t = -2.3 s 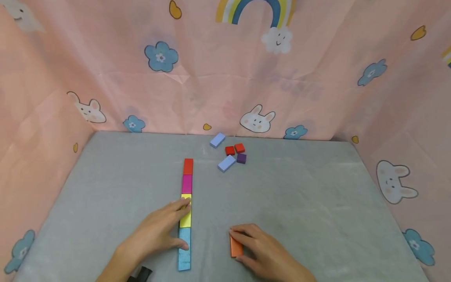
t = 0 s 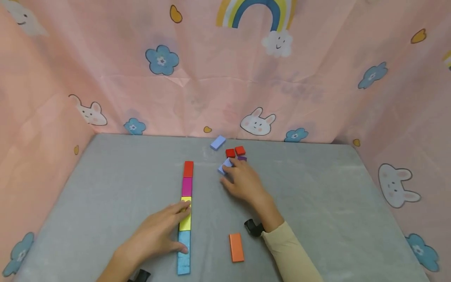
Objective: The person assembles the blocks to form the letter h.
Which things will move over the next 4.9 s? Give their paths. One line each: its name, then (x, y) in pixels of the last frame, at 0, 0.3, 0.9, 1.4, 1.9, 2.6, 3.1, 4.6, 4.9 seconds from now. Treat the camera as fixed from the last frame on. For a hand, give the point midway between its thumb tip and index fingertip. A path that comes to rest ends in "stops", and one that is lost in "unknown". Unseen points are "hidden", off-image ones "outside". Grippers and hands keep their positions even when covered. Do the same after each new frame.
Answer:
light blue rectangular block: (225, 166) (226, 167) (226, 168) (226, 168) (226, 169) (226, 172) (224, 177) (234, 218) (234, 221)
right hand: (229, 173) (230, 175) (229, 172) (230, 172) (230, 171) (230, 171) (228, 177) (238, 219) (239, 220)

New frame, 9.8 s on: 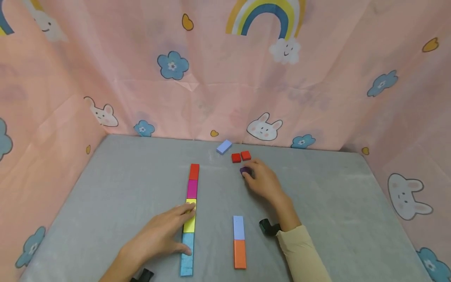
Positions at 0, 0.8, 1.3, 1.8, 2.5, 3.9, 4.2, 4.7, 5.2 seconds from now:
purple square block: (245, 170) (242, 176) (242, 182) (240, 202) (238, 210) stops
right hand: (249, 170) (246, 176) (246, 182) (244, 201) (241, 209) (241, 207) (240, 209) (242, 226) (241, 235)

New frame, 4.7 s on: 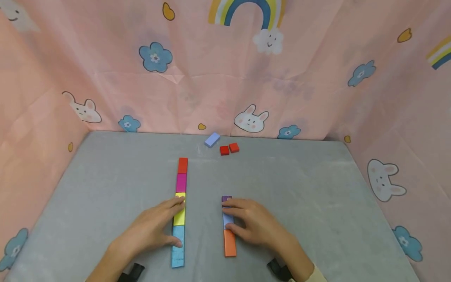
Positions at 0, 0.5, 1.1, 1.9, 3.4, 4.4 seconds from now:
left hand: (191, 224) (191, 223) (190, 223) (191, 223) (198, 211) (224, 176)
right hand: (231, 217) (230, 225) stops

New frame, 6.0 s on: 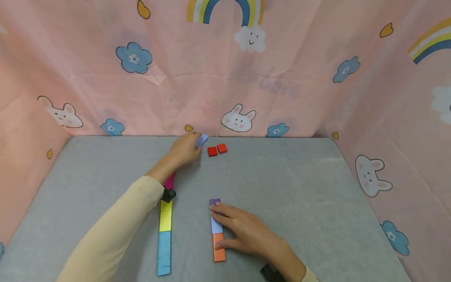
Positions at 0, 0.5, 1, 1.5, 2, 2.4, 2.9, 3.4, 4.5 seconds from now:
light blue rectangular block: (201, 140) (203, 139) (200, 144) (197, 146) (194, 161) (190, 180) (186, 192) stops
left hand: (209, 141) (209, 144) (203, 149) (203, 148) (204, 162) (202, 178) (199, 191) (198, 194) (196, 195)

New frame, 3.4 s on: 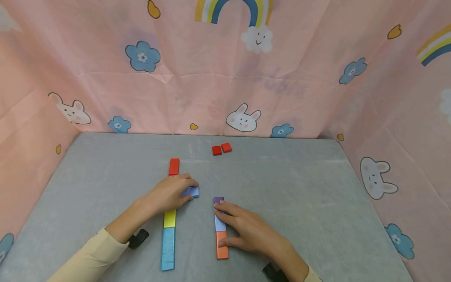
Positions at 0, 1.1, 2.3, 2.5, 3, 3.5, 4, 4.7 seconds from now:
left hand: (202, 192) (201, 193) (200, 193) (200, 192) (203, 192) (205, 192) (212, 182) (223, 172)

